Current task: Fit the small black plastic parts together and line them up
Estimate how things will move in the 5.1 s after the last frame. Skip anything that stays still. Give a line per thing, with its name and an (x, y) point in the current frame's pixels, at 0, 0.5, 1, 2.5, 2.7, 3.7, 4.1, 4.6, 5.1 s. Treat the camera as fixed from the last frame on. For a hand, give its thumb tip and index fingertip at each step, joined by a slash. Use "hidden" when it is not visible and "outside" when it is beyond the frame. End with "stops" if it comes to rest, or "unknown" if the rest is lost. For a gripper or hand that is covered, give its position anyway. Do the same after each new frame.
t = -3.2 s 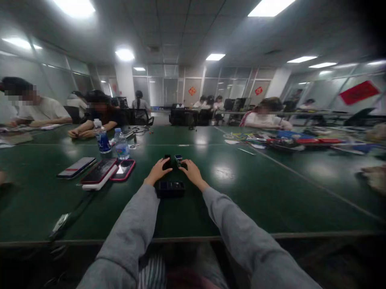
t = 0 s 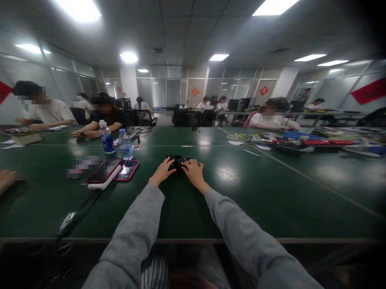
left hand: (175, 170)/(175, 160) (175, 169)/(175, 159) (176, 168)/(178, 161) (179, 170)/(181, 166) (180, 169)/(181, 166) (180, 169)/(182, 164) (176, 164)/(178, 160) (174, 163)/(175, 160) (172, 162)/(173, 158)
right hand: (183, 166)/(182, 164) (184, 166)/(183, 162) (190, 168)/(190, 160) (193, 167)/(194, 162) (192, 168)/(194, 162) (193, 163)/(196, 161) (196, 162)/(195, 162) (193, 164)/(194, 160) (193, 162)/(197, 161)

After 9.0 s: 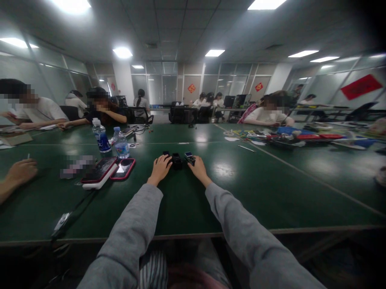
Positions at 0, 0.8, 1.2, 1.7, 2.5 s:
small phone body with screen and green circuit board: (189, 158) (190, 158) (189, 159) (189, 158) (292, 194)
left hand: (171, 162)/(172, 157) (170, 161)/(171, 158) (170, 161)/(171, 158) (170, 161)/(171, 158) (161, 159)/(162, 155)

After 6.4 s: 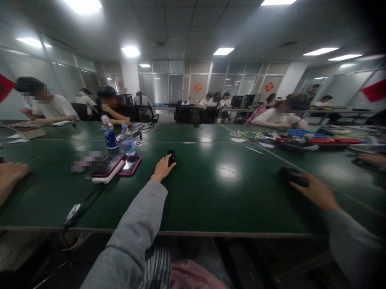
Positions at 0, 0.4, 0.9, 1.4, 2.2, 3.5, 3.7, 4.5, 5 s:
black plastic cover shell: (171, 157) (172, 156) (178, 157) (179, 157) (178, 156) (179, 156) (179, 156) (171, 146) (172, 156)
black plastic cover shell: (293, 177) (191, 156) stops
left hand: (176, 163)/(171, 155) (175, 163)/(171, 155) (181, 163)/(177, 154) (181, 165)/(178, 154) (182, 164)/(180, 153) (183, 163)/(182, 157) (183, 162)/(182, 156) (174, 152)/(173, 147) (175, 160)/(173, 157)
right hand: (279, 176)/(286, 174) (192, 161)/(195, 155) (186, 163)/(188, 155) (185, 165)/(186, 155) (185, 166)/(187, 153) (186, 164)/(186, 156) stops

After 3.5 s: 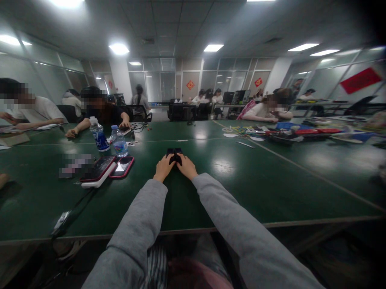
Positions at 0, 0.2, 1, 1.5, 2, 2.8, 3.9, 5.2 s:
black plastic cover shell: (171, 155) (171, 155) (162, 145) (164, 155) (163, 154) stops
black plastic cover shell: (179, 155) (179, 155) (179, 155) (180, 155) (187, 145) (191, 151) stops
left hand: (175, 161)/(174, 155) (175, 160)/(174, 155) (165, 151)/(164, 146) (167, 159)/(166, 156) (168, 159)/(165, 156) (172, 158)/(171, 154) (172, 161)/(175, 156) (166, 158)/(170, 154)
right hand: (178, 163)/(178, 154) (179, 162)/(180, 154) (180, 162)/(180, 154) (180, 161)/(181, 154) (186, 153)/(187, 145) (185, 156)/(185, 151) (183, 156)/(183, 155) (195, 154)/(193, 152)

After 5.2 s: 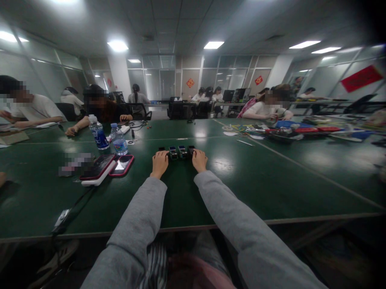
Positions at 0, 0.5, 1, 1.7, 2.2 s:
left hand: (167, 156)/(170, 152) (173, 159)/(174, 153) (173, 160)/(174, 154) (170, 161)/(171, 153) (159, 152)/(158, 145)
right hand: (195, 152)/(193, 150) (189, 153)/(188, 149) (184, 156)/(183, 153) (184, 157)/(187, 150) (193, 150)/(195, 144)

